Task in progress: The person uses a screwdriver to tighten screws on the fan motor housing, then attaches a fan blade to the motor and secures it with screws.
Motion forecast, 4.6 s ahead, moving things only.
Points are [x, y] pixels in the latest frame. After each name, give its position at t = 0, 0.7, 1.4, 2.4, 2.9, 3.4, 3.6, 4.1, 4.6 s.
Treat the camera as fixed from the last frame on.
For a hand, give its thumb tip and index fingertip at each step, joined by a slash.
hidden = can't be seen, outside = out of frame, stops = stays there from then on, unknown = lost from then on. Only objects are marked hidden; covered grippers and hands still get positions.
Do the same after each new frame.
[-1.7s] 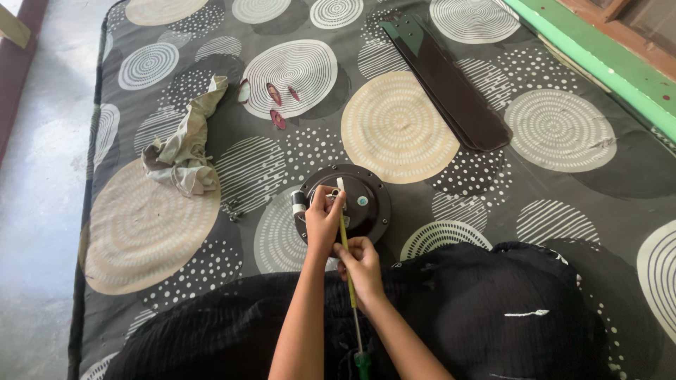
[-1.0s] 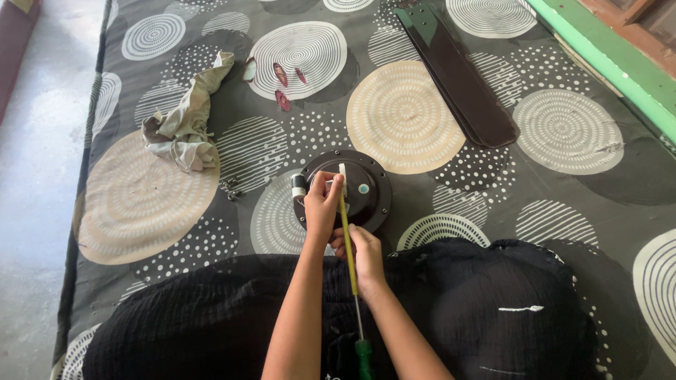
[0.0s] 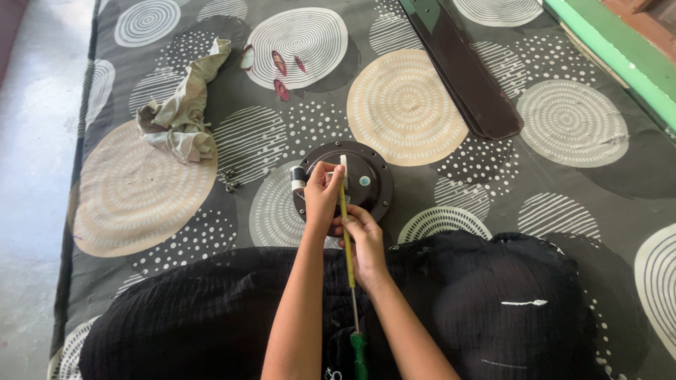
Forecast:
long yellow screwdriver with green handle: [351, 279] [356, 277] [361, 279] [362, 278] [360, 280] [365, 284] [348, 292] [352, 299] [350, 299]
left hand: [341, 168]/[339, 174] [342, 169]/[340, 173] [342, 169]/[343, 174] [351, 170]/[340, 173] [352, 169]/[341, 173] [341, 168]/[340, 177] [324, 175]/[331, 178] [340, 202]/[338, 217] [330, 201]/[330, 195]
right hand: [346, 219]/[342, 209] [348, 213]/[344, 208] [350, 210]/[344, 217] [355, 207]/[341, 210] [354, 214]/[343, 222] [356, 215]/[345, 221] [361, 218]/[345, 236] [363, 224]/[355, 250] [354, 228]/[342, 243]

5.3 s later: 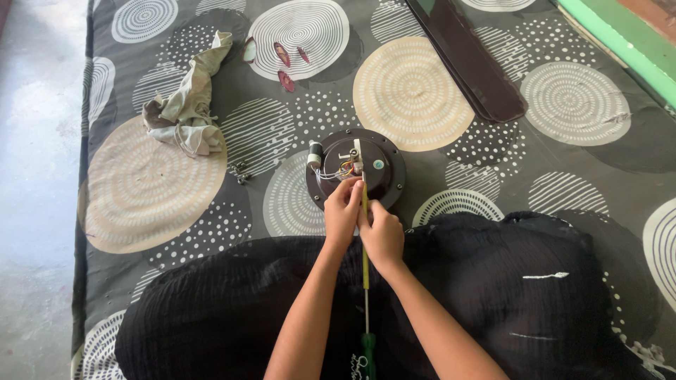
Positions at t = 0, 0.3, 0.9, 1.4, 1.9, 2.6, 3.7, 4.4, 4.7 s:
dark brown round fan motor housing: [356, 173] [356, 173] [356, 173] [356, 173] [356, 176] [359, 172] [337, 244] [331, 242] [324, 235]
long yellow screwdriver with green handle: [365, 279] [365, 277] [368, 276] [371, 276] [372, 278] [373, 277] [516, 197] [412, 198] [414, 202]
left hand: [360, 183]/[362, 179] [363, 185]/[361, 175] [361, 182]/[362, 173] [353, 182]/[355, 174] [334, 211]/[327, 217] [340, 200]/[345, 204] [325, 270]/[333, 275] [316, 262]/[343, 266] [297, 255]/[315, 263]
right hand: [357, 207]/[364, 216] [354, 209]/[363, 212] [360, 196]/[355, 210] [369, 196]/[351, 204] [375, 201]/[362, 205] [377, 197]/[374, 201] [407, 155]/[420, 155] [346, 200]/[349, 194] [337, 202]/[336, 197]

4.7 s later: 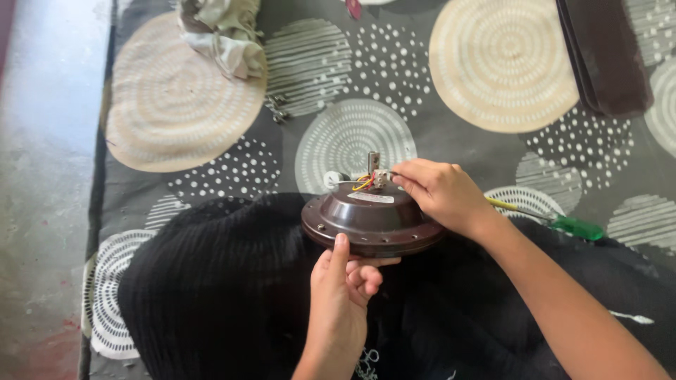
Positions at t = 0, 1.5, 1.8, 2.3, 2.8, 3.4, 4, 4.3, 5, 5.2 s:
dark brown round fan motor housing: [373, 216] [371, 215] [367, 224] [363, 233] [369, 227] [373, 219] [375, 218] [375, 219] [385, 225] [386, 224]
long yellow screwdriver with green handle: [499, 204] [551, 199] [530, 245] [494, 321] [495, 353] [492, 356] [500, 343] [502, 349] [507, 359] [507, 340]
left hand: [338, 234]/[357, 247] [351, 232]/[338, 219] [342, 233]/[331, 214] [340, 241]/[345, 239] [352, 245]/[363, 228] [377, 228]/[375, 215] [366, 192]/[364, 175] [388, 210]/[394, 180] [398, 221]/[412, 197] [396, 222]/[415, 198]
right hand: [397, 178]/[395, 169] [404, 186]/[405, 185] [394, 197]/[398, 195] [392, 217]/[397, 223] [397, 214]/[402, 224] [410, 230]/[408, 229] [436, 230]/[433, 217] [431, 232]/[435, 220] [426, 198]/[429, 199] [430, 182]/[431, 196]

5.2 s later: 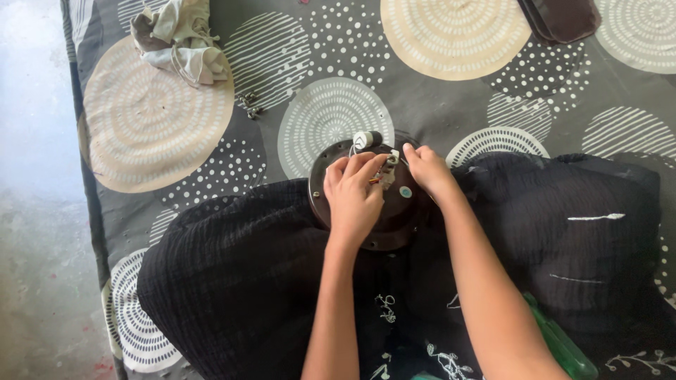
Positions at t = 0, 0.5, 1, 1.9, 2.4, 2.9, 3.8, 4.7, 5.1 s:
dark brown round fan motor housing: [372, 193] [369, 191] [377, 196] [378, 185] [386, 184] [390, 184] [397, 155] [419, 175] [422, 172]
long yellow screwdriver with green handle: [496, 266] [486, 253] [568, 135] [568, 135] [568, 135] [568, 135] [568, 135] [539, 131] [605, 258]
left hand: [376, 185]/[388, 158] [321, 168]/[299, 167] [320, 175]/[311, 181] [259, 196]/[306, 191] [303, 169]/[311, 167] [326, 169]/[337, 166] [323, 167]/[321, 142] [367, 161]/[363, 143] [371, 156]/[370, 138]
right hand: [406, 145]/[412, 159] [412, 185]/[429, 194] [435, 135]/[458, 127] [460, 144]/[435, 150] [470, 124]/[470, 166] [433, 140]/[426, 152] [471, 116]/[457, 118] [506, 112]/[516, 106] [542, 255]/[502, 201]

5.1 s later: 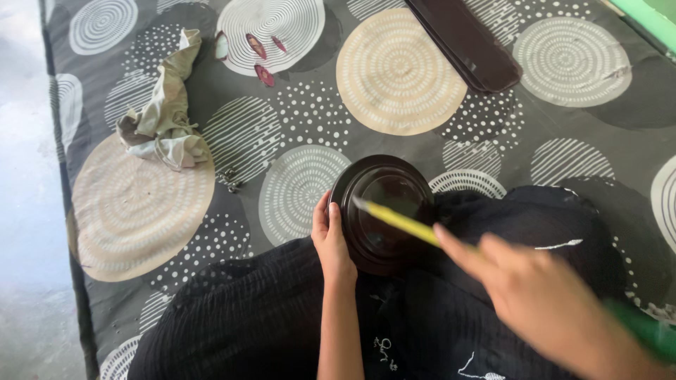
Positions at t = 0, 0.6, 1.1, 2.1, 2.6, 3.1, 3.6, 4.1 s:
dark brown round fan motor housing: [381, 214] [387, 211] [387, 209] [392, 212] [396, 217] [393, 202] [359, 196] [362, 208]
long yellow screwdriver with green handle: [507, 264] [495, 321] [519, 322] [530, 288] [491, 293] [477, 294] [430, 298] [434, 311]
left hand: [334, 206]/[333, 191] [348, 203]/[347, 188] [349, 203]/[346, 188] [354, 205]/[352, 192] [355, 208]/[352, 195] [353, 192]/[348, 181] [309, 166]/[319, 169] [311, 174]/[321, 170]
right hand: [490, 273]/[445, 229] [475, 310]/[457, 260] [487, 307]/[461, 262] [513, 275]/[514, 229] [476, 286]/[475, 252] [463, 280]/[472, 247] [410, 293]/[408, 249] [412, 296]/[415, 264]

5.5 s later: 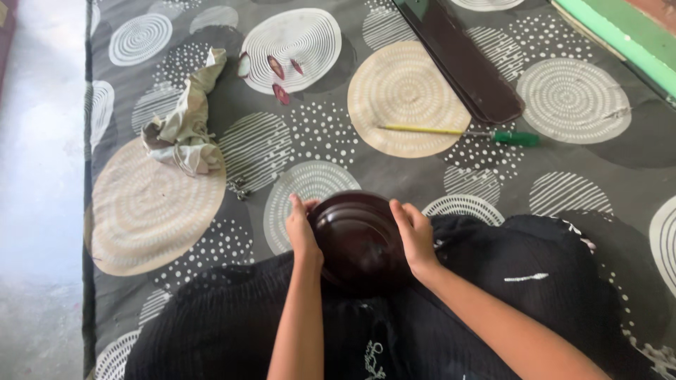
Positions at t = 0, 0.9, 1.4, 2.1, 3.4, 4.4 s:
left hand: [291, 195]/[320, 201] [286, 212]/[304, 222] [338, 217]/[333, 195] [333, 213]/[332, 195] [337, 211]/[341, 206] [343, 205]/[348, 202]
right hand: [396, 202]/[402, 226] [391, 199]/[389, 198] [378, 205]/[373, 205] [362, 225]/[359, 209] [361, 219]/[359, 213] [365, 215]/[367, 210]

